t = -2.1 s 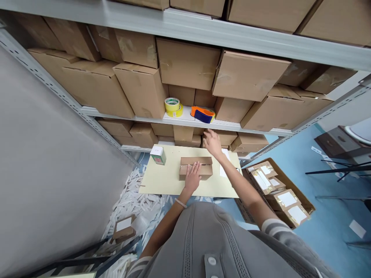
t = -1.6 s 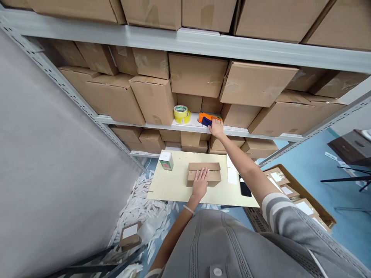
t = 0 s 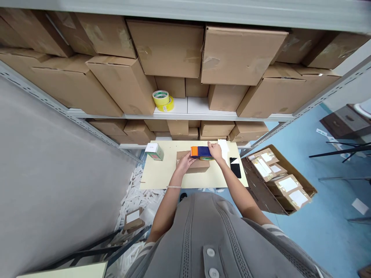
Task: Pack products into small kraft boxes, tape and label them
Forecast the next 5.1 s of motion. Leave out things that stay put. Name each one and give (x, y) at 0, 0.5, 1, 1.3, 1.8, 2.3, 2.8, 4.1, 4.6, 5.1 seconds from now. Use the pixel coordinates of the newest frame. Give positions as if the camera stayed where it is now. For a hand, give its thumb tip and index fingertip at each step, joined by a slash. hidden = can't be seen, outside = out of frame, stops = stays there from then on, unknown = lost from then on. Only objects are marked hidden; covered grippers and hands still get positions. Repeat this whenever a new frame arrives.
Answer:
orange and blue tape dispenser: (202, 152) (199, 153) (190, 153) (186, 155) (185, 155) (185, 155) (186, 154) (227, 154) (218, 155) (220, 171)
left hand: (191, 152)/(194, 151) (190, 154)/(191, 153) (176, 154)/(175, 155) (176, 156)/(175, 159) (176, 158)/(175, 160) (177, 163)/(176, 153) (185, 170)/(181, 149) stops
right hand: (209, 142)/(210, 152) (205, 143)/(206, 152) (194, 144)/(198, 152) (189, 145)/(193, 152) (188, 146)/(193, 152) (188, 145)/(193, 151) (189, 145)/(194, 151) (229, 147)/(232, 150) (216, 148)/(218, 149) (222, 165)/(224, 167)

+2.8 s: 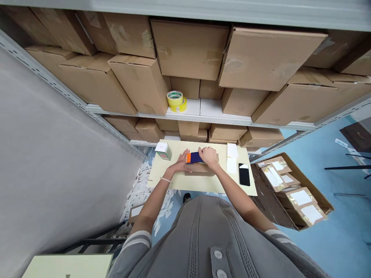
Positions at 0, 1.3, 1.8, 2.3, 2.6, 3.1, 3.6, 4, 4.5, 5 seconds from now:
orange and blue tape dispenser: (197, 158) (237, 161) (227, 161) (228, 177) (228, 173) (229, 167) (229, 169) (229, 171) (229, 174) (229, 178)
right hand: (200, 148)/(203, 154) (241, 153)/(244, 157) (227, 153)/(228, 154) (232, 172)/(233, 173) unknown

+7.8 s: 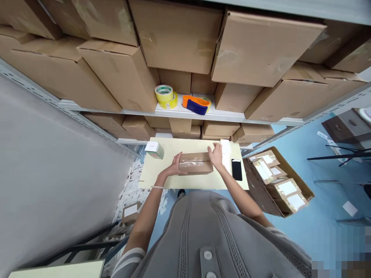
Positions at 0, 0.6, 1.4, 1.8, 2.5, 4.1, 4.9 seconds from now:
small kraft box: (195, 163) (196, 163) (199, 158) (202, 158) (201, 156) outside outside
left hand: (187, 173)/(182, 152) (183, 159)/(184, 160) (171, 157)/(179, 159) (171, 158)/(179, 157) (171, 161)/(179, 162) outside outside
right hand: (209, 145)/(212, 142) (212, 159)/(209, 161) (226, 158)/(217, 162) (229, 160)/(220, 157) (230, 161)/(221, 164) outside outside

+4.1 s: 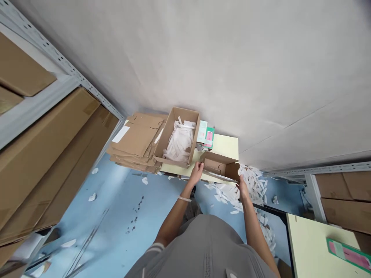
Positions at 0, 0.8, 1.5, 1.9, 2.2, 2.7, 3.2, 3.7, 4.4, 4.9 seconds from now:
small kraft box: (220, 168) (218, 170) (216, 169) (212, 167) (213, 168) (213, 167) (213, 166) (213, 166) (211, 165) (210, 167)
bunch of white sachets: hidden (182, 126) (182, 123) (188, 128) (213, 161) (216, 164) (216, 163) (217, 166) (210, 168) (211, 170)
left hand: (202, 165)/(203, 167) (193, 136)/(190, 125) (183, 130)/(183, 127) (187, 129)/(188, 128) (215, 159)/(214, 160) (219, 163)/(220, 164) (220, 162)/(219, 162) (220, 164)/(219, 164) (185, 145)/(187, 142) (177, 153)/(184, 143)
right hand: (241, 175)/(233, 174) (231, 173)/(235, 173) (230, 175)/(232, 173) (228, 174)/(229, 171) (227, 174)/(228, 171) (227, 174)/(228, 171) (227, 173)/(229, 171) (227, 173)/(228, 170) (228, 173)/(229, 170) (232, 176)/(230, 172)

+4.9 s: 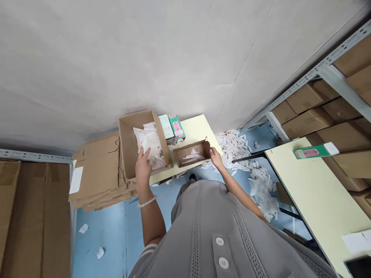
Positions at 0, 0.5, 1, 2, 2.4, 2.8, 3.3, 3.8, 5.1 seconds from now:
small kraft box: (192, 154) (217, 161) (279, 185) (335, 202) (337, 199) (352, 199) (343, 199) (343, 199) (348, 201)
green and white product carton: (315, 151) (315, 151) (315, 151) (318, 148) (309, 147) (308, 146) (348, 189) (326, 196) (321, 196)
bunch of white sachets: (192, 156) (221, 162) (291, 189) (339, 198) (342, 195) (350, 197) hidden hidden hidden
left hand: (148, 162)/(151, 149) (206, 160)/(204, 150) (274, 184)/(270, 171) (346, 157)/(345, 148) (330, 156)/(334, 144) (337, 148)/(328, 133) outside (357, 192)/(346, 184) (336, 195)/(331, 178)
right hand: (211, 150)/(209, 148) (242, 163)/(239, 158) (320, 207)/(311, 199) (369, 231)/(354, 226) outside/(355, 223) outside outside outside (360, 220)/(365, 223)

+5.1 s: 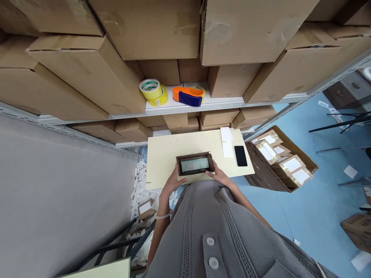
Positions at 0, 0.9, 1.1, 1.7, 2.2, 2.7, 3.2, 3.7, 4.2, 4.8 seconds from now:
small kraft box: (195, 166) (194, 158) (196, 149) (196, 140) stops
orange and blue tape dispenser: (188, 96) (188, 96) (188, 96) (188, 96) (188, 96) (188, 96) (188, 96) (187, 96) (203, 128) (202, 133)
green and white product carton: (195, 164) (195, 159) (197, 150) (196, 138) hidden hidden hidden hidden hidden hidden
left hand: (187, 179)/(178, 163) (188, 167)/(189, 159) (190, 156)/(190, 149) (189, 141)/(189, 137) (187, 137)/(180, 129) (201, 142)/(198, 133) (201, 147)/(198, 136) (194, 149)/(198, 136) (194, 149)/(198, 136) (197, 141)/(199, 139)
right hand: (207, 172)/(212, 160) (207, 165)/(206, 158) (207, 154)/(207, 149) (203, 141)/(206, 137) (204, 141)/(212, 135) unknown

